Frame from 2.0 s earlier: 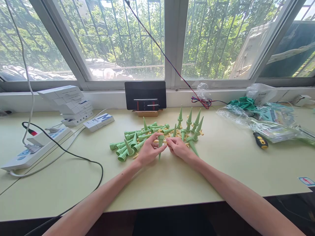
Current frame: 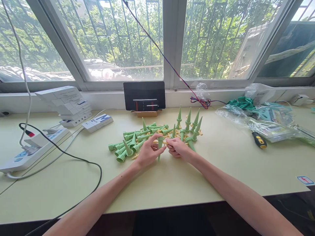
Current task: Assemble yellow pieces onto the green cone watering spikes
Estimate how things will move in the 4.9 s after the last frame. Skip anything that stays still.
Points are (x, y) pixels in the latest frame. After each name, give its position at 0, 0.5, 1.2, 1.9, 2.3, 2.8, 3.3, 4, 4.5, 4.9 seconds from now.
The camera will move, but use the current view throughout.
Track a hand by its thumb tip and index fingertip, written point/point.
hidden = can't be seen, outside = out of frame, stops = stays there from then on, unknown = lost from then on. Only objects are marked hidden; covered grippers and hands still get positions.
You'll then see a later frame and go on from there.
green cone watering spike: (160, 145) (160, 145) (159, 145) (161, 148) (160, 149) (163, 145) (162, 144) (164, 143) (163, 139) (165, 141)
small yellow valve piece: (165, 144) (165, 144) (164, 141) hidden hidden hidden hidden hidden hidden (159, 139)
left hand: (166, 147)/(164, 139) (167, 147)/(164, 139) (165, 142)/(161, 136) (165, 140)/(165, 142) (166, 141)/(164, 143) (162, 139)/(161, 141) (162, 139)/(159, 144) (161, 139)/(158, 148) (162, 140)/(160, 141) (164, 142)/(164, 135)
right hand: (164, 139)/(173, 146) (164, 138)/(173, 146) (165, 134)/(171, 145) (162, 140)/(166, 149) (162, 141)/(166, 149) (164, 140)/(167, 145) (163, 143)/(164, 137) (164, 146)/(163, 144) (162, 142)/(165, 146) (164, 141)/(163, 142)

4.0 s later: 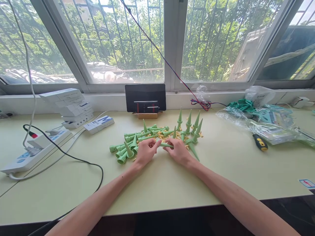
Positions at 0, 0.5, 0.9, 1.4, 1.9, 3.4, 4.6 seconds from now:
left hand: (162, 141)/(158, 150) (163, 141)/(160, 142) (164, 144)/(165, 137) (164, 145)/(167, 142) (164, 145)/(167, 145) (160, 139)/(161, 139) (163, 141)/(163, 145)
right hand: (164, 147)/(164, 145) (163, 144)/(166, 148) (165, 143)/(164, 144) (162, 144)/(164, 147) (162, 144)/(164, 147) (164, 142)/(167, 142) (168, 139)/(174, 148)

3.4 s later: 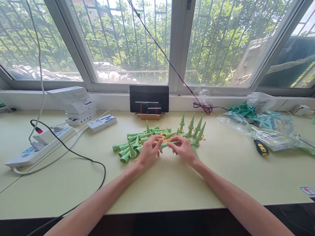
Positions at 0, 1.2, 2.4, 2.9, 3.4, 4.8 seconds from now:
green cone watering spike: (166, 145) (170, 149) (180, 124) (177, 135) (178, 135) hidden
small yellow valve piece: hidden hidden (177, 121) (175, 128) (175, 128) hidden
left hand: (163, 140)/(163, 140) (166, 142)/(165, 146) (164, 143)/(163, 147) (164, 144)/(164, 148) (165, 145)/(165, 149) (165, 145)/(162, 153)
right hand: (167, 143)/(170, 143) (171, 140)/(177, 150) (179, 116)/(185, 122) (177, 123)/(183, 128) (177, 123)/(182, 128) (170, 133)/(168, 133)

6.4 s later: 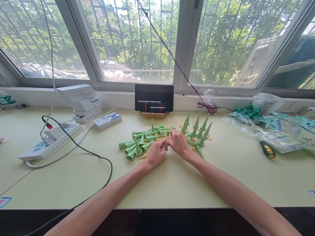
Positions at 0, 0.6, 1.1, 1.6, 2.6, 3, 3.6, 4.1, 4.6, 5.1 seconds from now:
green cone watering spike: hidden (169, 141) (169, 143) (165, 140) (163, 137) (164, 137) (164, 137) (166, 140) (164, 138) (164, 141)
left hand: (167, 142)/(167, 151) (169, 139)/(169, 140) (171, 142)/(172, 140) (168, 139)/(168, 136) (167, 138)/(165, 134) (167, 138)/(165, 134) (167, 138)/(166, 134) (168, 139)/(168, 135) (168, 139)/(162, 127) (167, 138)/(161, 129)
right hand: (171, 135)/(170, 138) (172, 146)/(169, 143) (173, 147)/(169, 141) (173, 148)/(169, 147) (174, 148)/(171, 150) (175, 144)/(173, 134) (173, 147)/(170, 138) (173, 147)/(170, 145) (173, 148)/(167, 145) (174, 148)/(171, 146)

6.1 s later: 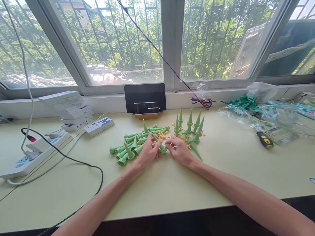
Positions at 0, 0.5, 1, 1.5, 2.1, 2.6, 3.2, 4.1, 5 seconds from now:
left hand: (163, 140)/(158, 141) (163, 141)/(161, 138) (161, 140)/(161, 136) (161, 140)/(159, 134) (161, 140)/(160, 135) (164, 141)/(162, 137) (164, 142)/(163, 139) (164, 142)/(163, 139) (164, 144)/(164, 143)
right hand: (167, 145)/(164, 146) (168, 144)/(164, 147) (168, 140)/(167, 142) (168, 140)/(167, 141) (168, 142)/(166, 142) (167, 142)/(166, 142) (167, 142)/(166, 142) (167, 143)/(167, 142) (168, 143)/(168, 141)

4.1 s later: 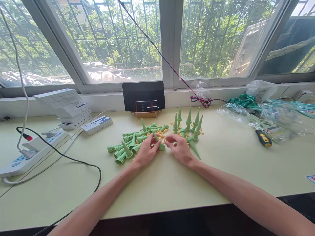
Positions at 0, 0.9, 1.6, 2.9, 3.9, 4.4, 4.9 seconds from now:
left hand: (162, 141)/(161, 138) (163, 142)/(162, 142) (163, 144)/(164, 143) (164, 145)/(165, 139) (161, 140)/(162, 137) (164, 149)/(164, 140) (166, 149)/(163, 144)
right hand: (165, 142)/(165, 141) (166, 142)/(166, 140) (166, 142)/(166, 141) (166, 140)/(167, 144) (162, 145)/(165, 146) (162, 145)/(166, 148) (162, 146)/(166, 152)

